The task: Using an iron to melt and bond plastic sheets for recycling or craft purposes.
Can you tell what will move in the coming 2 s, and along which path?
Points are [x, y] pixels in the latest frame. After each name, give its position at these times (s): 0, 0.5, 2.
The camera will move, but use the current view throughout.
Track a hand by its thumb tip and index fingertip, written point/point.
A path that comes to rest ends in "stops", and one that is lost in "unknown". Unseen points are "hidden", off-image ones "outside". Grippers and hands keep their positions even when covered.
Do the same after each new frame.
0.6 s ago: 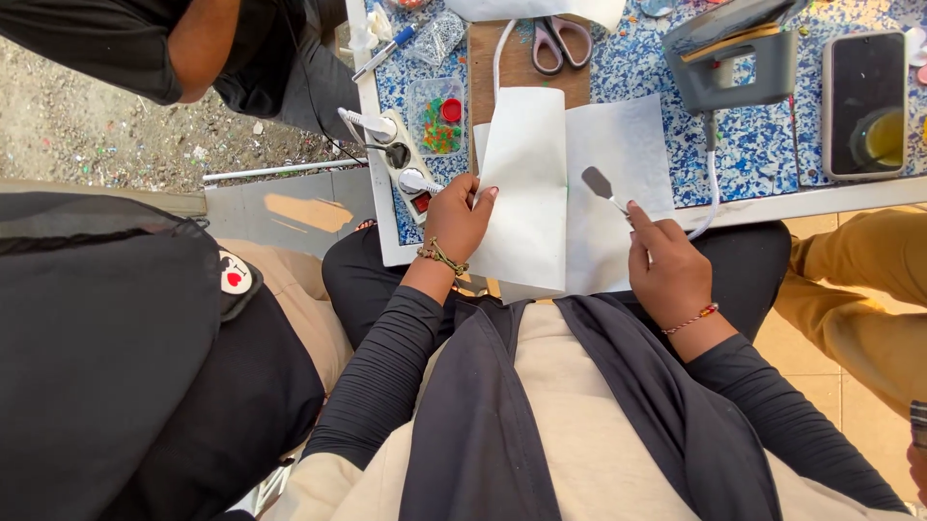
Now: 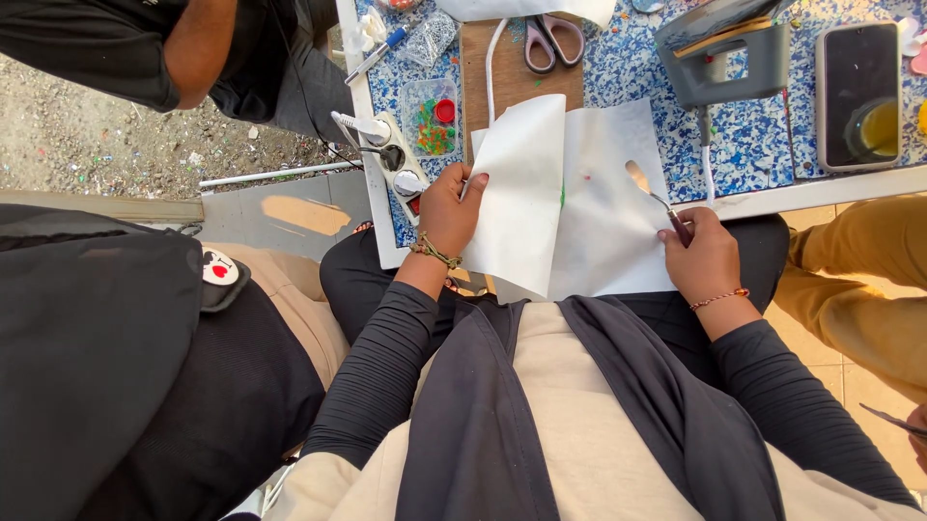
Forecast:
metal palette knife: [658, 200] [671, 198] [604, 207]
left hand: [486, 177]/[479, 181] [469, 157]/[463, 159] [495, 178]/[481, 178]
right hand: [661, 232]/[680, 223] [668, 229]/[685, 229] [624, 243]/[618, 208]

